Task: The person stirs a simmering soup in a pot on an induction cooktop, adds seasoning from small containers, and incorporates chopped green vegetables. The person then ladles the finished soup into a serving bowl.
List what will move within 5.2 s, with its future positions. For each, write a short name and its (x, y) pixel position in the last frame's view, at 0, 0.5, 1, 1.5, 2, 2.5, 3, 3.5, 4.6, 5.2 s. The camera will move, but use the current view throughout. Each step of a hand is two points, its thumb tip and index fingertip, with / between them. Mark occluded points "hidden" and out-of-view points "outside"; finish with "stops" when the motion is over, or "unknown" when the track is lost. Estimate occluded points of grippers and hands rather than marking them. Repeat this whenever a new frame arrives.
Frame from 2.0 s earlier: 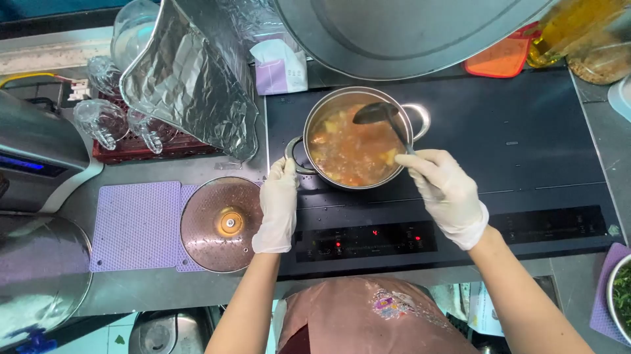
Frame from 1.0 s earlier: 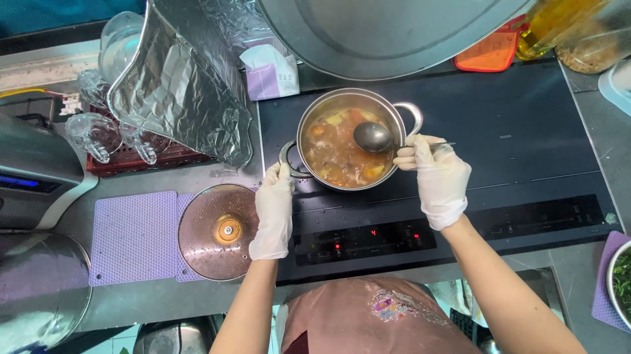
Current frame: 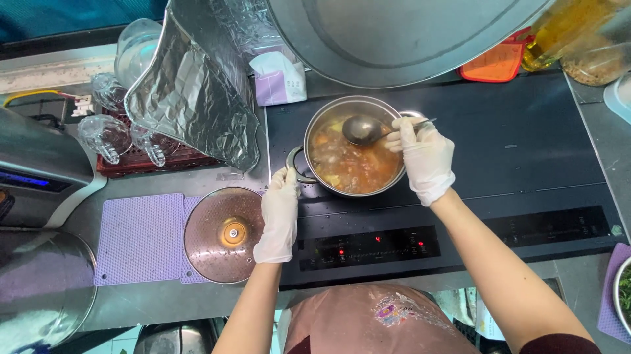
metal ladle: (377, 132) (362, 129) (343, 138) (343, 158) (361, 173) (344, 153) (353, 138) (363, 129) (375, 164) (377, 128)
right hand: (404, 119)/(394, 126) (382, 113)/(375, 120) (361, 127)/(359, 132) (365, 159)/(362, 160) (398, 156)/(388, 168) (372, 140)/(362, 151) (390, 119)/(379, 127) (398, 103)/(384, 116) (420, 127)/(405, 145) (413, 68)/(400, 93)

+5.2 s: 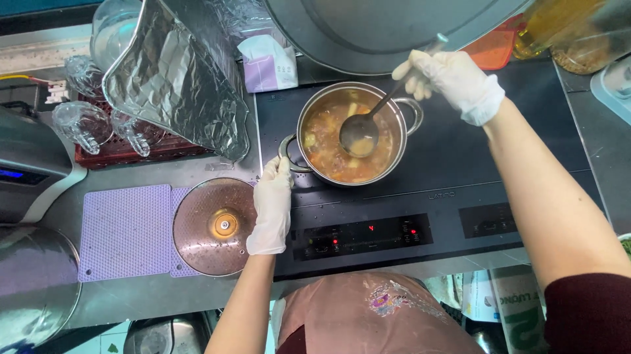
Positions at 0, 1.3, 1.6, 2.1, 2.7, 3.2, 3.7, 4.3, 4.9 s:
metal ladle: (373, 116) (373, 123) (374, 128) (358, 150) (345, 131) (363, 119) (353, 114) (346, 150) (400, 151)
left hand: (284, 159)/(290, 158) (284, 160)/(290, 158) (284, 159)/(290, 158) (287, 159)/(286, 158) (286, 159)/(287, 158) (285, 159)/(286, 159) (285, 160)/(286, 159) (285, 160)/(288, 159) (280, 176)/(279, 164)
right hand: (410, 53)/(396, 79) (372, 63)/(375, 98) (380, 71)/(378, 103) (370, 97)/(382, 130) (380, 100)/(363, 122) (397, 85)/(379, 108) (376, 70)/(365, 100) (367, 125)/(368, 140) (483, 125)/(449, 146)

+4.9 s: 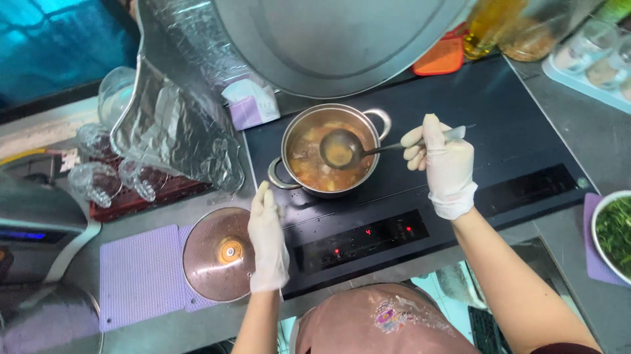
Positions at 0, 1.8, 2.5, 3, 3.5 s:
metal ladle: (365, 151) outside outside outside (358, 146)
right hand: (426, 116)/(405, 139) outside outside outside (364, 175)/(357, 166)

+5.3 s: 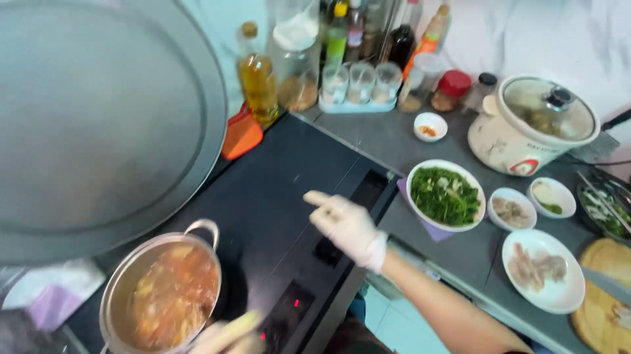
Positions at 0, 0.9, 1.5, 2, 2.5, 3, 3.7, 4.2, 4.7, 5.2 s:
flip-lid container of beige seasoning: (361, 83) (354, 88) (335, 136) (274, 218) (222, 268) (147, 301) (96, 348) outside outside outside
small pale plastic seasoning spoon: hidden (359, 75) (327, 136) (271, 215) (237, 264) (162, 274) (132, 322) (141, 270) (154, 255) (130, 349)
left hand: (273, 327)/(271, 307) (363, 91)/(357, 99) (346, 160)/(333, 154) (292, 260)/(267, 251) (242, 320)/(224, 310) outside/(166, 348) outside outside outside outside
right hand: (313, 215)/(311, 202) (411, 101)/(403, 98) (365, 114)/(362, 98) (287, 214)/(295, 208) (226, 276)/(236, 267) (144, 295)/(158, 277) (98, 349)/(121, 336) (119, 280)/(143, 261) (170, 279)/(182, 271) outside/(152, 350)

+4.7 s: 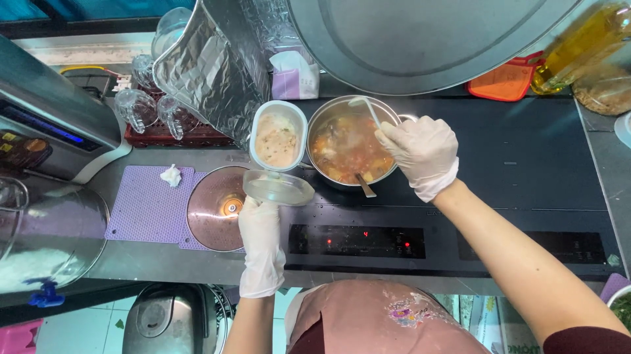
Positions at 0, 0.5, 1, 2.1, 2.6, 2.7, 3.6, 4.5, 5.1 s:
flip-lid container of beige seasoning: (278, 138) (313, 140) (315, 139) (329, 136) outside outside outside stops
flip-lid container of white seasoning: outside outside outside outside outside outside outside (584, 190) (448, 180)
small pale plastic seasoning spoon: (368, 107) (314, 149) (319, 147) (357, 131) (511, 131) (539, 131) outside hidden hidden
small light blue plastic spoon: outside outside outside outside outside outside outside (521, 182) (428, 172)
left hand: (280, 180)/(272, 174) (307, 182)/(305, 171) (308, 180)/(299, 165) (323, 194)/(307, 171) outside/(609, 206) outside outside (603, 207)/(597, 204) (450, 216)/(448, 209)
right hand: (380, 132)/(391, 135) (327, 155)/(339, 163) (333, 147)/(339, 146) (413, 137)/(422, 152) outside outside outside outside (483, 178)/(491, 188)

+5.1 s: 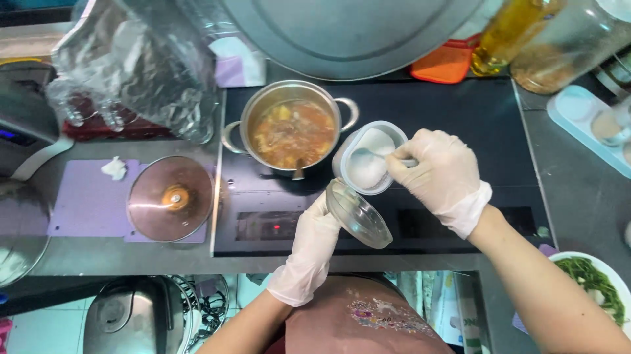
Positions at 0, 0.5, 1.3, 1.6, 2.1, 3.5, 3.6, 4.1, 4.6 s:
flip-lid container of white seasoning: (370, 160) (253, 151) (175, 123) (176, 125) (202, 134) (417, 152) (492, 159) outside outside
small light blue plastic spoon: (373, 156) (318, 129) (312, 92) (313, 85) (263, 139) (373, 157) (433, 155) (486, 151) (527, 147)
left hand: (355, 193)/(358, 186) (257, 194)/(263, 184) (199, 179)/(189, 166) (199, 177)/(192, 169) (222, 181)/(219, 168) (407, 138)/(407, 151) (461, 143)/(462, 157) (596, 117)/(588, 123) (581, 161)/(575, 161)
right hand: (388, 155)/(396, 164) (281, 132)/(297, 132) (287, 92)/(291, 95) (285, 98)/(290, 105) (230, 134)/(246, 138) (489, 137)/(468, 119) (601, 187)/(581, 166) outside outside

